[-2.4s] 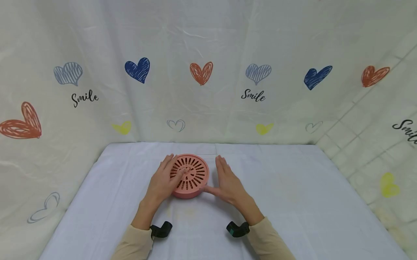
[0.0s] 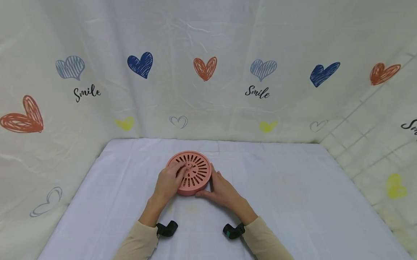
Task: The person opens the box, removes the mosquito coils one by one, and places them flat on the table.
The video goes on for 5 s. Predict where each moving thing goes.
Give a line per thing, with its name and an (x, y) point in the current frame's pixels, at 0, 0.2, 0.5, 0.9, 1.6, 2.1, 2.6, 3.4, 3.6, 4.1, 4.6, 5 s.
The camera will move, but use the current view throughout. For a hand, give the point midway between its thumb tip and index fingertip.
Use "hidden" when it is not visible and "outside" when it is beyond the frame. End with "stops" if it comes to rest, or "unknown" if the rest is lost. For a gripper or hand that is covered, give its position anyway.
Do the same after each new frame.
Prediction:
pink slotted round lid: (189, 170) (189, 171) (189, 171) (189, 170) (187, 167) (179, 162) (165, 159) (148, 160) (145, 162) (141, 165) (139, 168) (139, 169)
left hand: (192, 166) (192, 166) (191, 166) (191, 166) (188, 162) (179, 158) (164, 155) (147, 156) (144, 157) (139, 159) (138, 162) (138, 164)

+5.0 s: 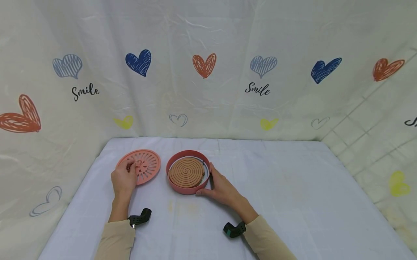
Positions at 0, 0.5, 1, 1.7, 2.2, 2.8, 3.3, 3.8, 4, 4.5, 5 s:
left hand: (138, 163) (138, 163) (139, 164) (139, 160) (140, 156) (148, 155) (154, 155) (165, 156) (168, 157) (170, 158) (173, 158)

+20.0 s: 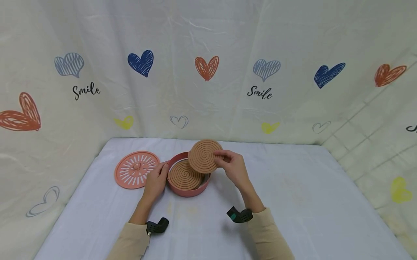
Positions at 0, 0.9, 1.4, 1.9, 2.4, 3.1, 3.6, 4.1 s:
brown spiral mosquito coil: (206, 156) (219, 151) (223, 150) (226, 153) (227, 156) (228, 158) stops
right hand: (219, 157) (233, 153) (236, 152) (239, 154) (239, 157) (240, 159) stops

